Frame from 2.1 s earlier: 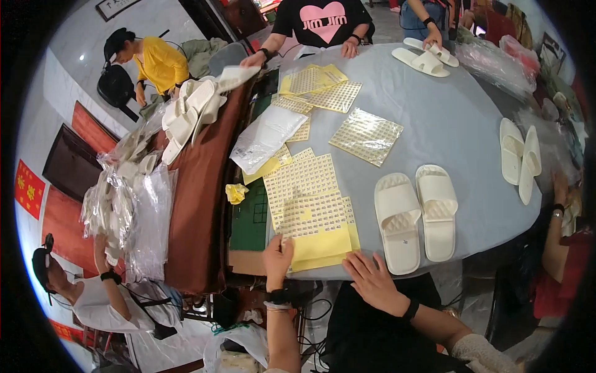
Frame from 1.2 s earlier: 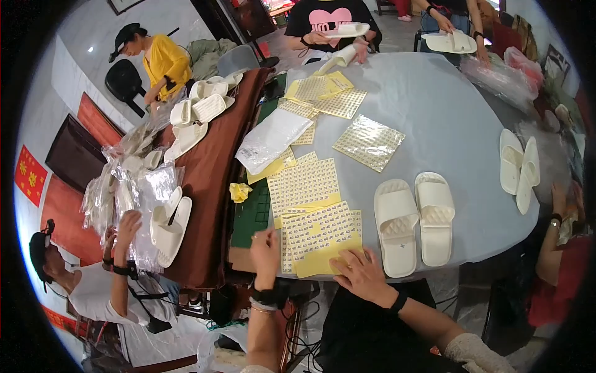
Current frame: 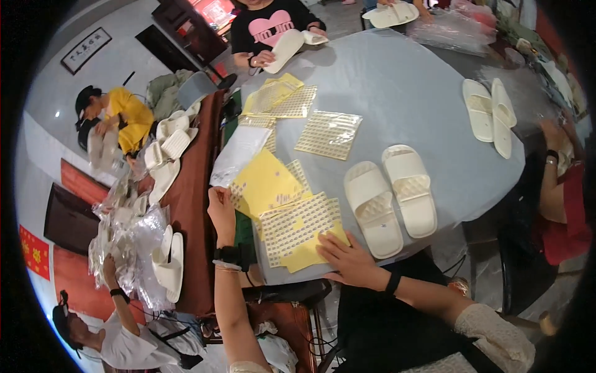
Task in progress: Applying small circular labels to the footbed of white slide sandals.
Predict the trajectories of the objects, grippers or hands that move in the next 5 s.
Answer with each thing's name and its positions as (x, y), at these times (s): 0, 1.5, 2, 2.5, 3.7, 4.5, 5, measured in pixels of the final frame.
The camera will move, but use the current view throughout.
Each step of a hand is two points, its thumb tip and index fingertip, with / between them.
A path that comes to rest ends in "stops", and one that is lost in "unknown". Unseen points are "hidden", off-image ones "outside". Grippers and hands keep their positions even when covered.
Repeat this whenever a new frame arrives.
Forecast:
yellow label sheet, mostly empty: (265, 185) (319, 239) (322, 232) stops
left hand: (227, 191)/(224, 193) (288, 248)/(287, 240) (343, 268)/(336, 254) (369, 268)/(364, 252) (389, 278)/(388, 266) (381, 298)/(379, 292) (355, 251)/(352, 250)
right hand: (326, 276)/(320, 248) (428, 234)/(427, 230) (403, 247)/(406, 228) (402, 217)/(403, 212) (394, 273)/(389, 279) (382, 295)/(378, 301) (383, 281)/(386, 289)

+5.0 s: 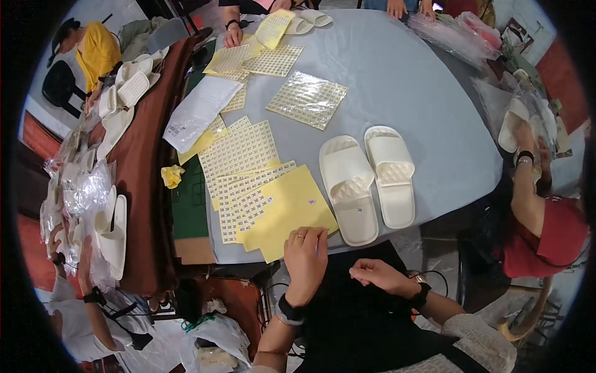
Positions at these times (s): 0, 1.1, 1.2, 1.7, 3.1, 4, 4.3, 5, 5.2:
left hand: (324, 234)/(321, 233) (319, 224)/(303, 218) (321, 223)/(305, 218) (329, 241)/(324, 238) (321, 252)/(315, 236) (324, 254)/(317, 234) (340, 251)/(322, 220) (328, 248)/(306, 222) (276, 237)/(250, 228)
right hand: (350, 270)/(352, 278) (362, 258)/(365, 255) (358, 246)/(360, 241) (357, 237)/(356, 230) (376, 198)/(375, 197) (330, 214)/(333, 208) (339, 215)/(336, 214) (370, 226)/(367, 225) (366, 233)/(363, 231)

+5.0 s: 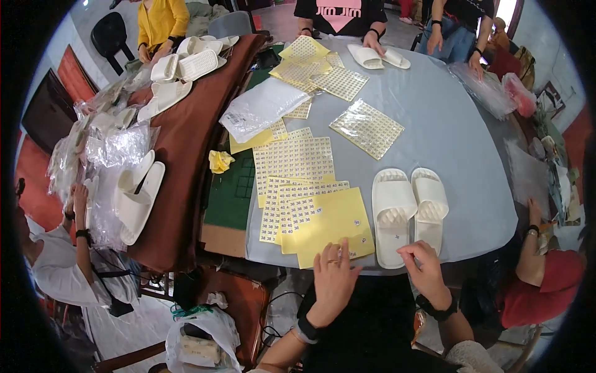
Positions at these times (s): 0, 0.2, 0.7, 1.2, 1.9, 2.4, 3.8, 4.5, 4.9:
yellow label sheet, mostly empty: (331, 226) (331, 226) (326, 225) (360, 217) (388, 221) (416, 234) (398, 218) (404, 225) (404, 227)
left hand: (358, 268)/(348, 239) (314, 246)/(292, 232) (300, 234)/(288, 229) (325, 245)/(320, 241) (344, 252)/(345, 246) (386, 266)/(387, 253) (344, 256)/(361, 248) (355, 254)/(368, 254) (358, 252)/(370, 253)
right hand: (404, 254)/(402, 252) (399, 258)/(397, 257) (386, 276)/(383, 274) (346, 254)/(349, 247) (357, 286)/(360, 275) (393, 258)/(401, 249) (370, 257)/(377, 246) (373, 258)/(381, 250) (373, 258)/(380, 251)

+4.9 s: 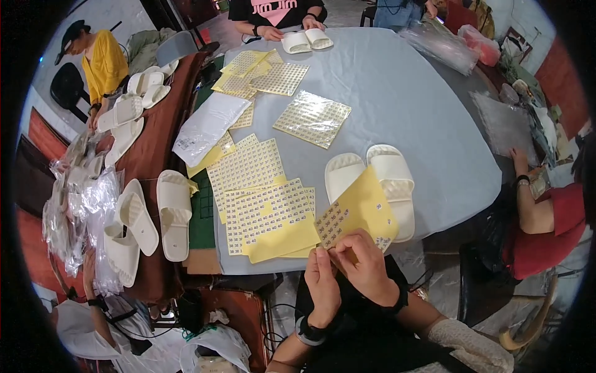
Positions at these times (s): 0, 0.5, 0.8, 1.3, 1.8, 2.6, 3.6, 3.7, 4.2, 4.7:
yellow label sheet, mostly empty: (359, 215) (358, 216) (336, 214) (271, 213) (279, 215) stops
white slide sandal: (394, 189) (394, 189) (394, 189) (394, 189) (394, 189) (390, 189) (487, 119) stops
left hand: (318, 250)/(332, 248) (317, 252)/(330, 253) (299, 254)/(308, 254) (245, 221)/(241, 219) (350, 258)/(352, 244) (363, 260)/(364, 241) (244, 252)/(243, 245) (233, 248)/(231, 240) (177, 239)/(150, 232) (161, 209)/(135, 200)
right hand: (334, 252)/(338, 245) (334, 254)/(339, 247) (319, 265)/(322, 259) (408, 223)/(411, 221) (400, 218)/(402, 215) (384, 220)/(383, 210) (433, 168)/(435, 156) (410, 194)/(411, 181) (394, 212)/(394, 208) (397, 208)/(396, 203)

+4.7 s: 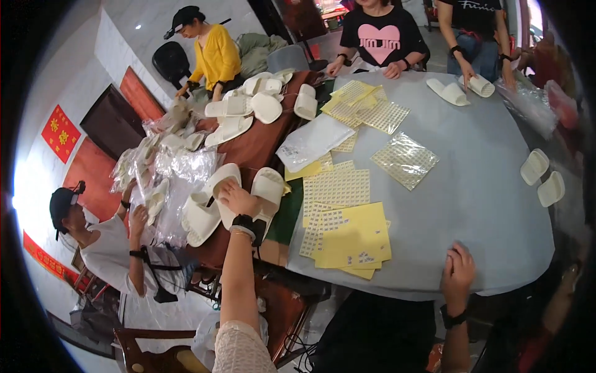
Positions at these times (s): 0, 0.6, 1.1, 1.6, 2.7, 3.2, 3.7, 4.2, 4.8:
white slide sandal: (265, 196) (262, 186) (460, 255) (459, 232) (453, 229) stops
white slide sandal: (226, 189) (237, 172) (435, 216) (424, 245) (421, 239) stops
left hand: (250, 197)/(229, 182) (240, 183)/(238, 172) (444, 260)/(434, 232) (426, 268)/(421, 244) (429, 292)/(438, 262) (432, 292)/(440, 264) (430, 287)/(427, 253) (428, 290)/(427, 263) (422, 288)/(425, 261)
right hand: (453, 258)/(453, 254) (448, 258)/(450, 254) (451, 288)/(478, 265) (449, 254)/(461, 239) unknown

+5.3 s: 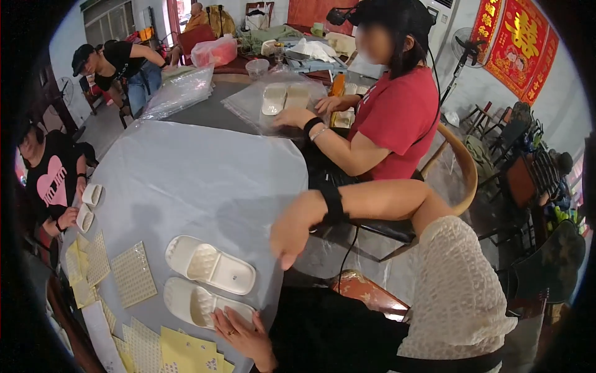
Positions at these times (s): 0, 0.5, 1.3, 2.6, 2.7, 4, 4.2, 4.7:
left hand: (255, 313)/(225, 309) (256, 314)/(227, 309) (257, 312)/(228, 308) (259, 315)/(234, 314) (258, 315)/(233, 314) (257, 324)/(239, 325) (239, 351)/(225, 353) (233, 345)/(215, 343)
right hand: (283, 247)/(282, 242) (242, 265)/(242, 262) (238, 287)/(240, 282) (248, 275)/(244, 268) (248, 274)/(245, 268) (222, 324)/(227, 319) (215, 334)/(215, 328) (218, 332)/(213, 330)

